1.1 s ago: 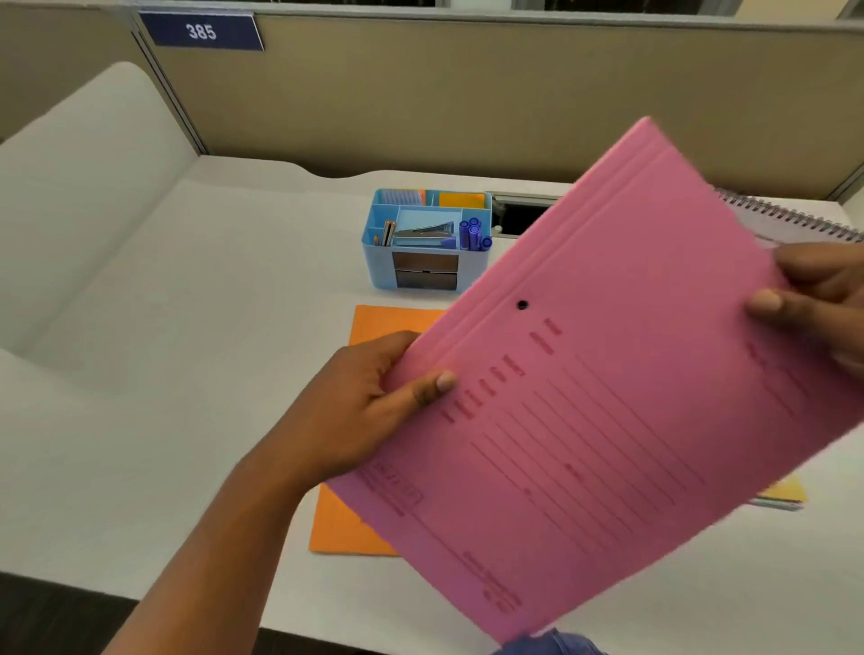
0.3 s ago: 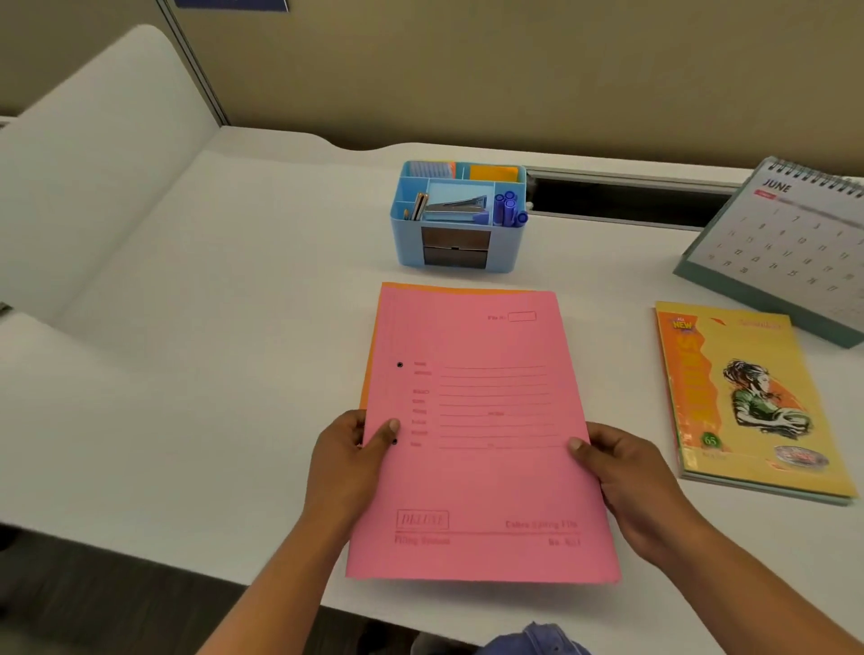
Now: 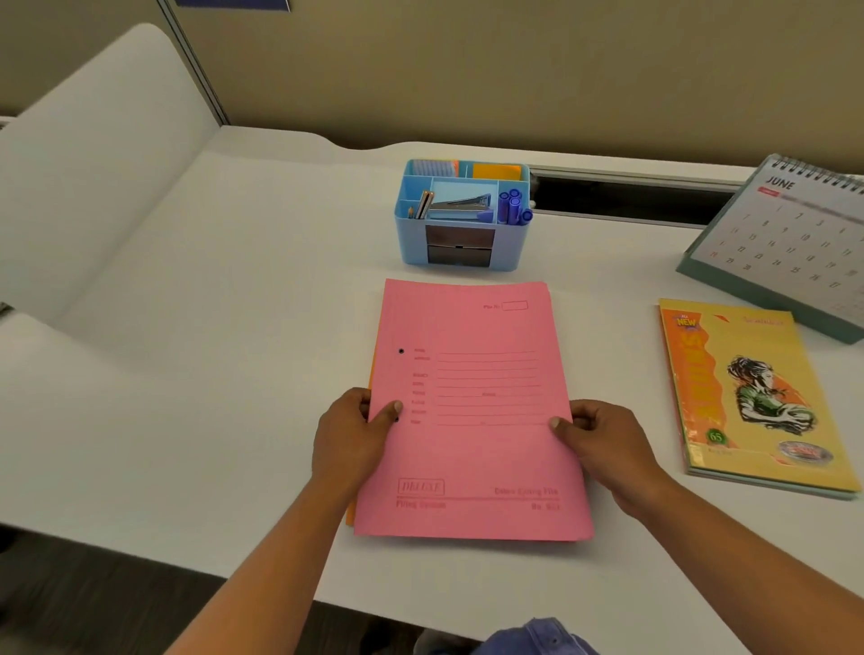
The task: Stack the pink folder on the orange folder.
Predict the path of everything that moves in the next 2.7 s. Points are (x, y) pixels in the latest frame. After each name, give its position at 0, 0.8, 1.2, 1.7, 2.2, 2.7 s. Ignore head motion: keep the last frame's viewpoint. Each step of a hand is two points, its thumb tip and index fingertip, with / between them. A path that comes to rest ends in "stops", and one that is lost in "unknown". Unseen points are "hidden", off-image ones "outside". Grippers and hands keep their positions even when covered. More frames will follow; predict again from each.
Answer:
left hand: (397, 399)/(384, 399) (387, 391)/(374, 379) (380, 386)/(373, 380) (466, 397)/(445, 360) (545, 416)/(510, 366) (541, 416)/(510, 369)
right hand: (552, 418)/(550, 411) (550, 434)/(561, 406) (547, 434)/(559, 409) (565, 433)/(578, 406) (672, 420)/(720, 377) (683, 427)/(716, 389)

